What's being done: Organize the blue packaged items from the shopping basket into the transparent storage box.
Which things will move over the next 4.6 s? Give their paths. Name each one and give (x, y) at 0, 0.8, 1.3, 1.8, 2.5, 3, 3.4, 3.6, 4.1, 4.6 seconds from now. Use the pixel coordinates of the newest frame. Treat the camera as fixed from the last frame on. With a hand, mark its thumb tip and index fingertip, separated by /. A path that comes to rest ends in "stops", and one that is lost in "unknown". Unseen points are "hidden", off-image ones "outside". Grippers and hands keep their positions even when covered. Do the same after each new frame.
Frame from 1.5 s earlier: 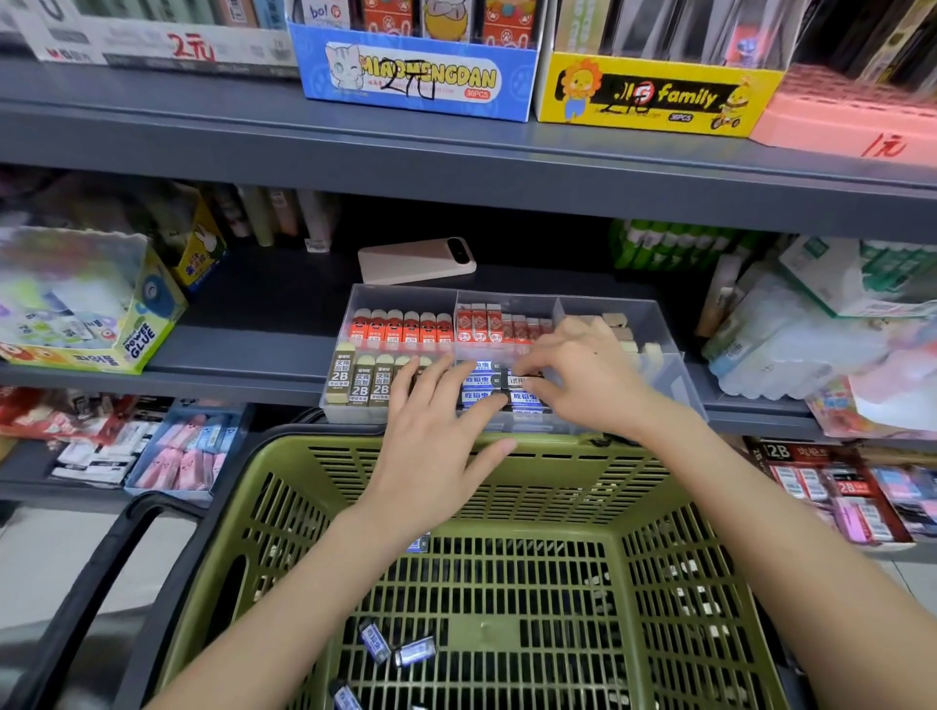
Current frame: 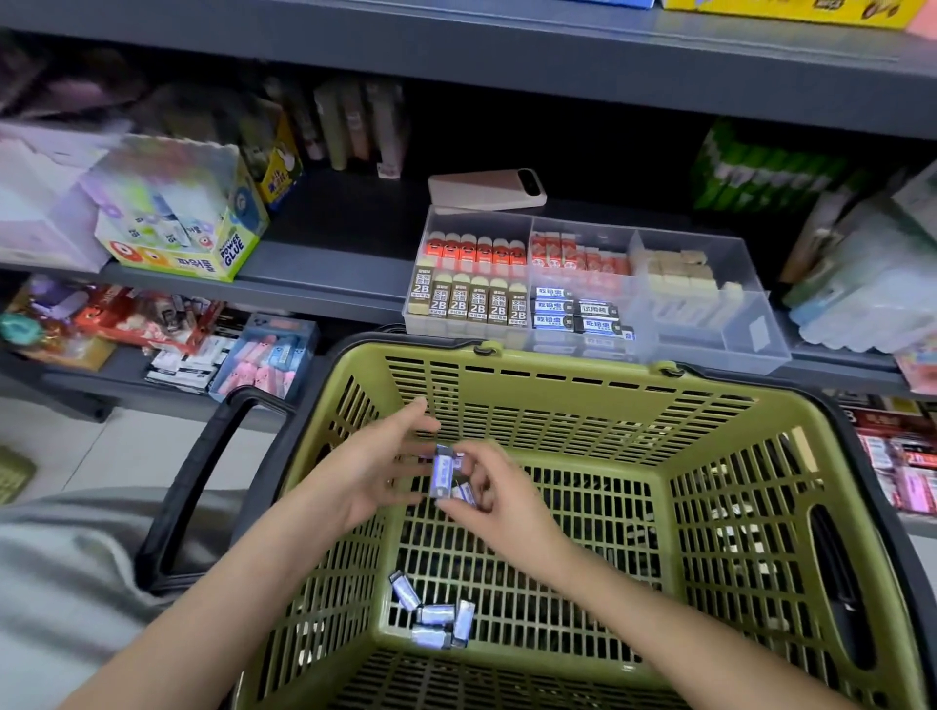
blue packaged eraser: (442, 471) (332, 396) (338, 395) (376, 436) (481, 413) (497, 357) (501, 357) (495, 359) (532, 366) (497, 356)
blue packaged eraser: (466, 493) (356, 405) (369, 401) (409, 447) (502, 421) (514, 372) stops
blue packaged eraser: hidden hidden hidden (463, 400) (607, 317) (611, 293) (596, 299) (588, 300) (593, 298) (599, 295)
blue packaged eraser: (435, 452) (435, 452) (427, 461) (480, 391) (461, 381) (465, 335) (468, 336) (465, 337) (499, 336) (660, 295)
blue packaged eraser: hidden hidden hidden (498, 426) (514, 407) (525, 355) (529, 355) (525, 357) (554, 354) (525, 361)
blue packaged eraser: hidden hidden hidden hidden (519, 386) (530, 334) (534, 333) (529, 336) stops
left hand: (429, 403)/(448, 434) (356, 339)/(399, 355) (354, 343)/(404, 353) (405, 381)/(446, 411) (502, 354)/(539, 389) (506, 307)/(550, 334) (510, 310)/(554, 334) (505, 312)/(548, 337) (529, 310)/(557, 326) (502, 319)/(542, 340)
right hand: (436, 497)/(440, 445) (431, 496)/(452, 457) (428, 491)/(446, 479) (465, 402)/(464, 398) (600, 323)/(613, 293) (612, 297)/(621, 284) (610, 294)/(609, 293) (619, 300)/(605, 308) (498, 360)/(512, 333) (646, 303)/(653, 277)

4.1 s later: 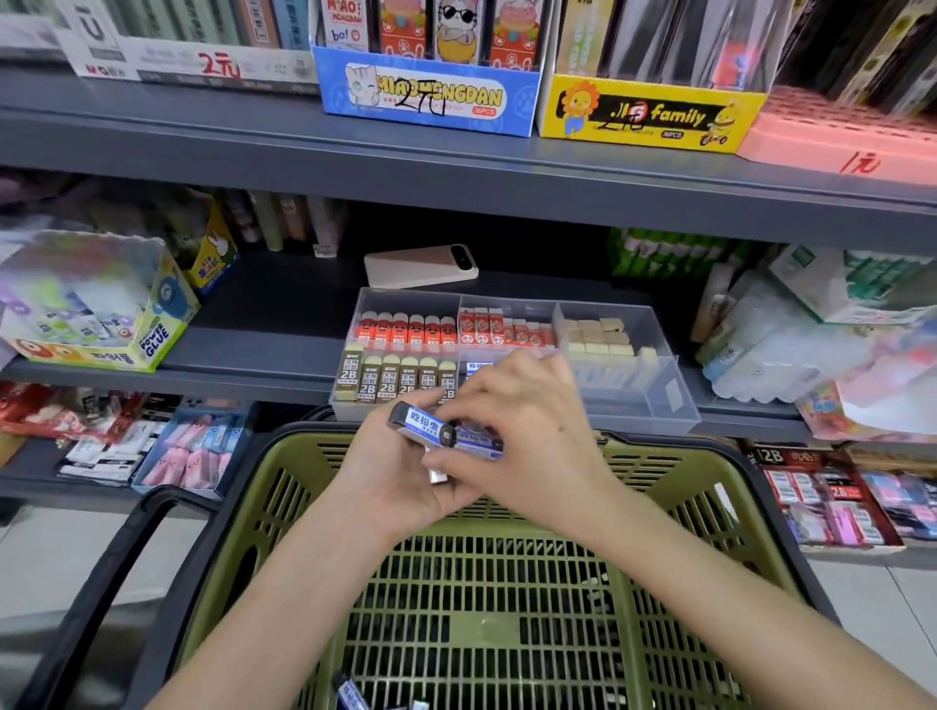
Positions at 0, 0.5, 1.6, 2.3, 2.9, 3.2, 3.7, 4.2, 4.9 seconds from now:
blue packaged eraser: (436, 470) (405, 461) (407, 449) (374, 445) (339, 429) (356, 430) (344, 438) (346, 437) (345, 420)
blue packaged eraser: (438, 464) (438, 465) (437, 452) (405, 445) (378, 428) (397, 429) (383, 425) (379, 408) (491, 357)
blue packaged eraser: (420, 425) (578, 368) (520, 368) hidden hidden hidden hidden hidden hidden
blue packaged eraser: (474, 441) (448, 448) (448, 435) (480, 369) (479, 369) hidden hidden hidden hidden
blue packaged eraser: (446, 430) (444, 432) (441, 421) (407, 424) (381, 409) (396, 405) (487, 379) hidden hidden
left hand: (453, 393)/(477, 411) (426, 404)/(468, 421) (428, 404)/(469, 418) (400, 397)/(439, 406) (366, 377)/(417, 384) (389, 382)/(440, 387) (391, 414)/(419, 387) (384, 386)/(402, 390) (362, 370)/(386, 379)
right hand: (418, 452)/(434, 420) (565, 376)/(572, 350) (515, 373)/(518, 361) (484, 375)/(483, 363) (474, 378)/(474, 382) (403, 398)/(401, 386) (491, 369)/(489, 379) (453, 355)/(456, 355) (507, 352)/(502, 339)

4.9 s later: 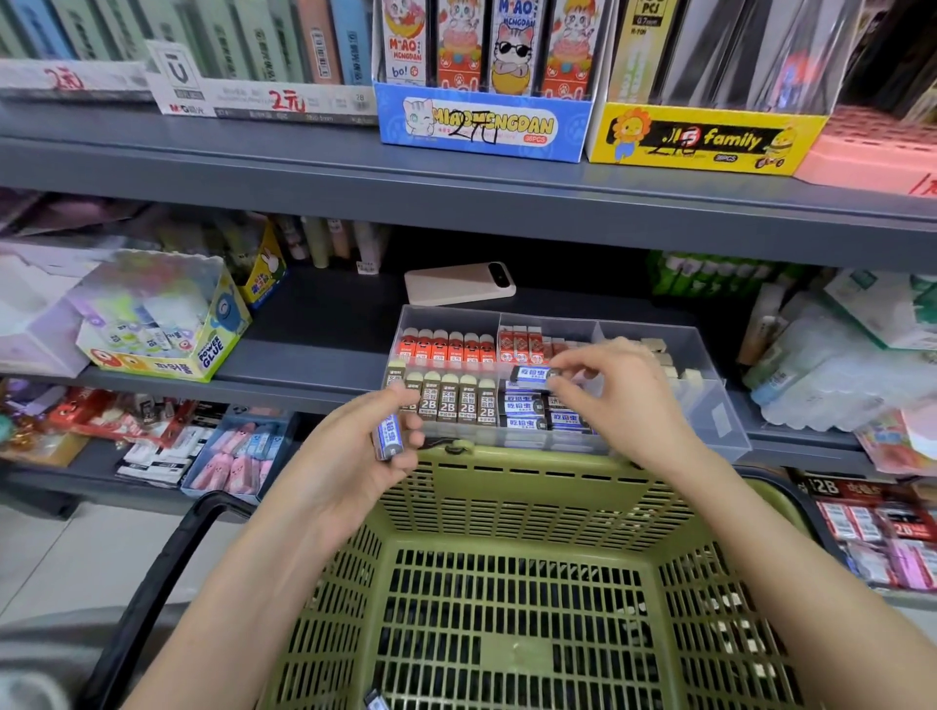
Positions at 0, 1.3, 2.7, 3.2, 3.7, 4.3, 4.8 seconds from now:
blue packaged eraser: (389, 436) (559, 366) hidden hidden hidden hidden hidden
blue packaged eraser: (376, 703) (376, 703) (376, 703) (376, 703) (376, 703) (378, 688) (408, 619)
blue packaged eraser: hidden hidden outside outside outside (416, 679) (423, 657)
blue packaged eraser: hidden hidden hidden (444, 634) (388, 608) (341, 539) hidden
blue packaged eraser: hidden hidden outside (469, 634) (422, 606) (369, 507) (364, 521)
left hand: (408, 388)/(428, 396) (530, 399)/(521, 376) (354, 495)/(352, 480) (372, 501)/(377, 484) (448, 545)/(471, 576) (375, 476)/(401, 487) (412, 500)/(410, 519)
right hand: (548, 372)/(543, 359) (559, 363)/(568, 352) outside (460, 639)/(447, 626) (433, 598)/(425, 541) (401, 686)/(392, 644) (408, 629)/(404, 619)

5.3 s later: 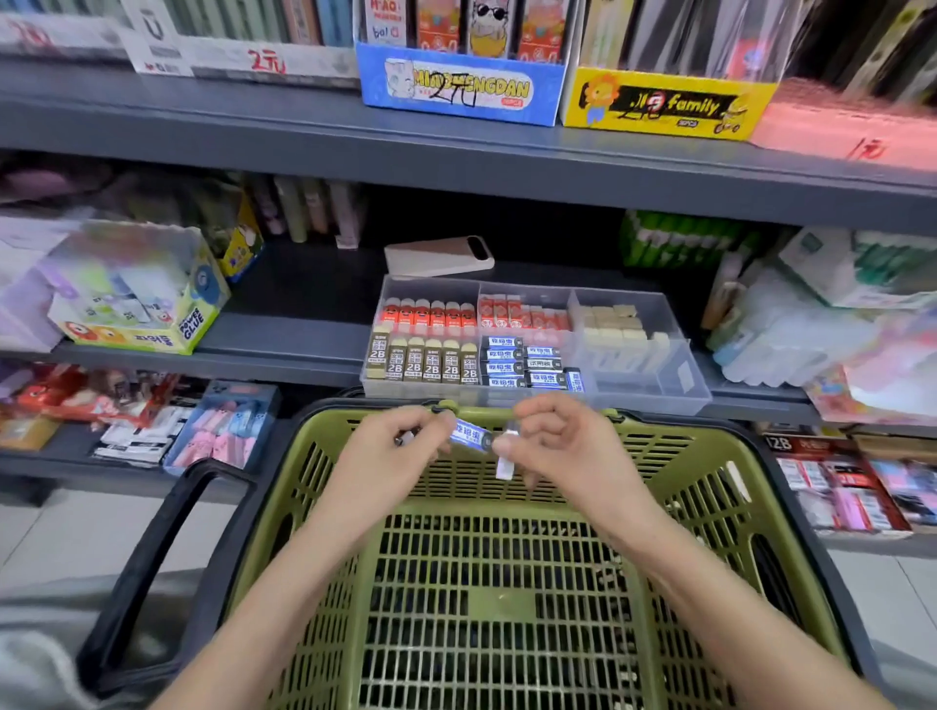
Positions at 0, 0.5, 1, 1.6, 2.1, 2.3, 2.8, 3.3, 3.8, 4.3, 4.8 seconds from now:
blue packaged eraser: (468, 435) (454, 384) (464, 385) (570, 331) (542, 350) (543, 350) (545, 349) hidden hidden hidden hidden
blue packaged eraser: (505, 464) (536, 367) (541, 364) hidden hidden hidden hidden hidden hidden hidden hidden
blue packaged eraser: hidden hidden hidden (432, 424) (428, 435) (431, 433) (439, 428) (453, 417) (476, 364) (559, 333) (543, 343)
blue packaged eraser: hidden hidden hidden (457, 400) (471, 388) (480, 375) (560, 326) (542, 352) (550, 343) hidden hidden
left hand: (453, 410)/(458, 449) (431, 363)/(441, 394) (445, 367)/(453, 403) (462, 372)/(488, 369) (474, 362)/(481, 377) (477, 355)/(483, 363) (477, 381)/(478, 382) (458, 415)/(456, 383) (501, 363)/(482, 344) (557, 385)/(540, 358) (539, 393)/(532, 367)
right hand: (489, 445)/(506, 416) (521, 383)/(520, 366) (540, 374)/(529, 370) (570, 335)/(573, 324) (541, 365)/(542, 359) (501, 368)/(505, 360) (571, 320)/(559, 317) (542, 336)/(538, 342) (487, 389)/(490, 379) (569, 331)/(571, 314) (564, 358)/(561, 342)

